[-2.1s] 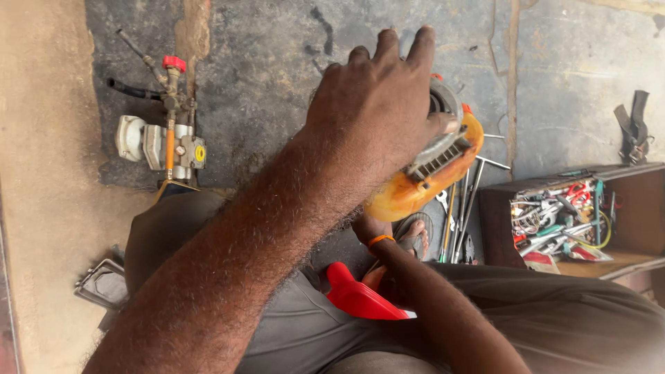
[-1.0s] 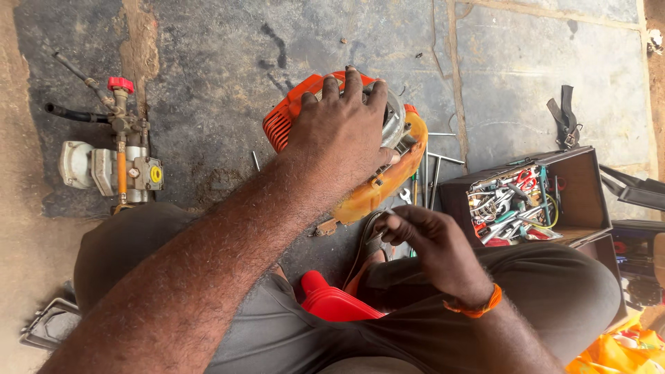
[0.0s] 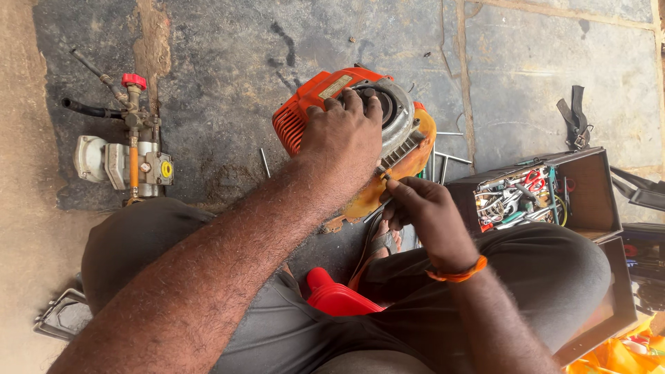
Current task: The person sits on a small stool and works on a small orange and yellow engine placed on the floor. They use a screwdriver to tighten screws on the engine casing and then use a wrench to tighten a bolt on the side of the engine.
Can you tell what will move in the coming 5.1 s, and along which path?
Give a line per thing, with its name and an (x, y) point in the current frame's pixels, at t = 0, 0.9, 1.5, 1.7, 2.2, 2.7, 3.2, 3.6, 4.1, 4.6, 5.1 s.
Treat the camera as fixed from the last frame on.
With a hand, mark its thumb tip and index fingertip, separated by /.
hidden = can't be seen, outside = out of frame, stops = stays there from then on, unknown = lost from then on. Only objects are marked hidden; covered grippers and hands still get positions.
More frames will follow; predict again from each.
right hand: (394, 181)/(385, 197) (419, 185)/(408, 193) (393, 197)/(392, 179) (413, 182)/(402, 187) (382, 199)/(398, 195) (412, 181)/(388, 217) (385, 202)/(402, 188) (405, 184)/(392, 207) (406, 189)/(405, 211) (400, 180)/(391, 206) (431, 171)/(392, 217)

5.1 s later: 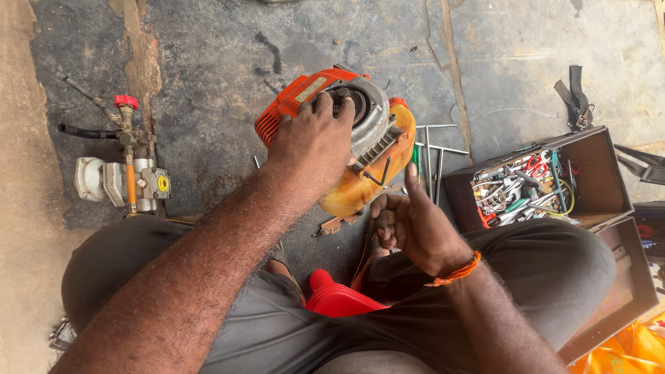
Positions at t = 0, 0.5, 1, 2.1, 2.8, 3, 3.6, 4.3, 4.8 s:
left hand: (347, 154)/(342, 96) (341, 146)/(342, 95) (342, 144)/(342, 97) (343, 146)/(341, 98) (343, 141)/(342, 98) (342, 142)/(342, 97) (348, 151)/(343, 97) stops
right hand: (413, 166)/(377, 215) (367, 196)/(382, 198) (399, 175)/(375, 222) (387, 172)/(375, 195) (393, 181)/(369, 225) (388, 177)/(364, 206) (408, 171)/(378, 210) (379, 191)/(396, 187) (374, 183)/(371, 190)

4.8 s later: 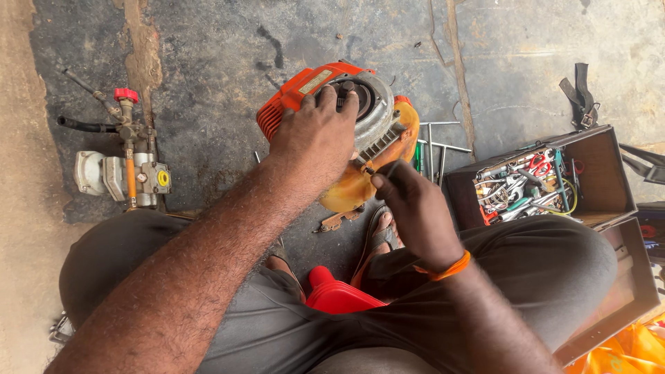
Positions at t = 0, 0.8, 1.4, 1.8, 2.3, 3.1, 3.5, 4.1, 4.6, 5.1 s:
L-shaped hex key: (373, 173) (376, 180) (379, 176) (374, 180) (365, 188) (375, 177) (392, 174) (375, 178) (369, 178) (368, 183)
left hand: (348, 142)/(346, 92) (348, 147)/(347, 94) (345, 135)/(344, 91) (346, 144)/(346, 94) (348, 148)/(347, 94) (344, 141)/(345, 92) (344, 139)/(345, 91) (347, 144)/(347, 93) (353, 157)/(349, 93) (350, 157)/(345, 91)
right hand: (375, 179)/(372, 186) (365, 193)/(373, 193) (392, 177)/(374, 202) (379, 194)/(392, 167) (380, 183)/(371, 194) (382, 183)/(369, 194) (383, 183)/(375, 185) (398, 179)/(377, 190) (371, 191)/(379, 183) (409, 168)/(375, 205)

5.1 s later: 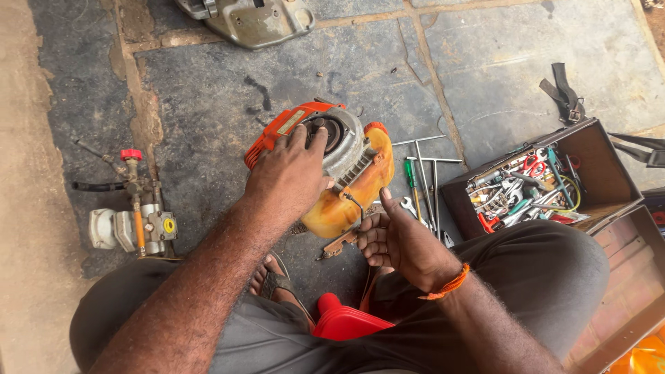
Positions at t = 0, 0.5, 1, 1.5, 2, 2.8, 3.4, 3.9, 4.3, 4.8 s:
orange and yellow engine: (324, 166) (325, 169) (328, 166) (324, 164) (319, 161) (314, 154) (317, 146) (315, 149) (314, 151) (325, 161)
L-shaped hex key: (359, 207) (355, 202) (332, 211) (312, 213) (311, 211) (332, 200) hidden hidden hidden (360, 203)
left hand: (332, 186)/(319, 128) (330, 187)/(317, 130) (327, 185)/(318, 127) (333, 195)/(342, 156) (324, 205)/(339, 183) (325, 194)/(333, 181) (320, 176)/(326, 147) (325, 189)/(326, 150) (321, 193)/(329, 168) (340, 205)/(348, 192)
right hand: (388, 189)/(362, 228) (365, 203)/(351, 213) (368, 211)/(372, 194) (346, 204)/(343, 219) (339, 204)/(339, 217) outside (348, 206)/(354, 201) (329, 215)/(334, 204) (355, 210)/(368, 195) (369, 204)/(359, 209)

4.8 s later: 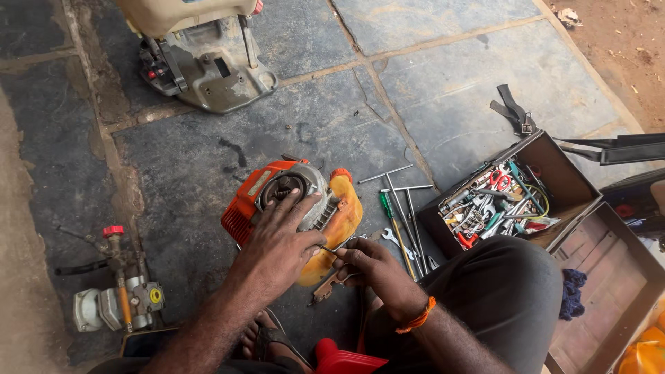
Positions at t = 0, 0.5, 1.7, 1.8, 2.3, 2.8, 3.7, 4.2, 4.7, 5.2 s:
L-shaped hex key: (335, 250) (315, 249) (332, 250) (334, 253) (338, 245) (325, 251) (334, 249) (326, 247) (331, 245) (330, 254)
left hand: (315, 256)/(322, 242) (308, 241)/(317, 230) (317, 250)/(320, 238) (318, 252)/(322, 237) (319, 250)/(319, 237) (318, 247)/(318, 239) (320, 249)/(322, 237) (318, 249)/(320, 236) (318, 247)/(322, 241) (317, 243)/(322, 235)
right hand: (344, 250)/(336, 255) (336, 264)/(323, 243) (340, 262)/(345, 243) (338, 261)/(358, 237) (332, 248)/(335, 251) (340, 246)/(328, 277) (343, 258)/(341, 268) (333, 260)/(332, 231) (351, 239)/(338, 269) (329, 257)/(332, 256)

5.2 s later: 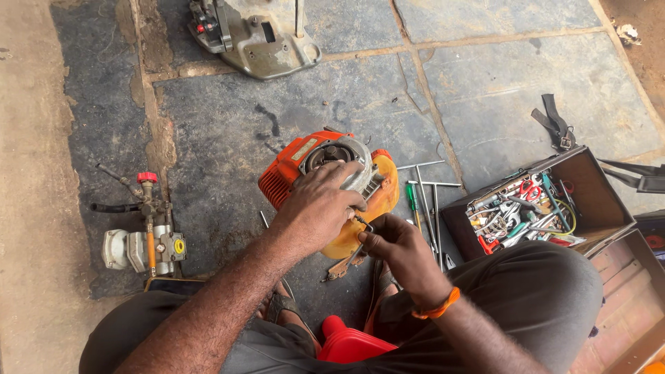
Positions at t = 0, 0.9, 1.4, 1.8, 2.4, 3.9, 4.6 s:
L-shaped hex key: (367, 230) (380, 218) (371, 220) (361, 221) (372, 226) (373, 229) (362, 222)
left hand: (354, 218)/(359, 211) (355, 224)/(356, 213) (343, 211)/(359, 208) (340, 206)/(359, 207) (356, 216)/(361, 214) (355, 227)/(356, 216) (351, 220)/(358, 216)
right hand: (363, 233)/(365, 233) (373, 219)/(365, 227) (382, 227)/(362, 245) (373, 217)/(361, 236) (393, 221)/(374, 255) (370, 242)/(388, 222) (364, 239)/(375, 227)

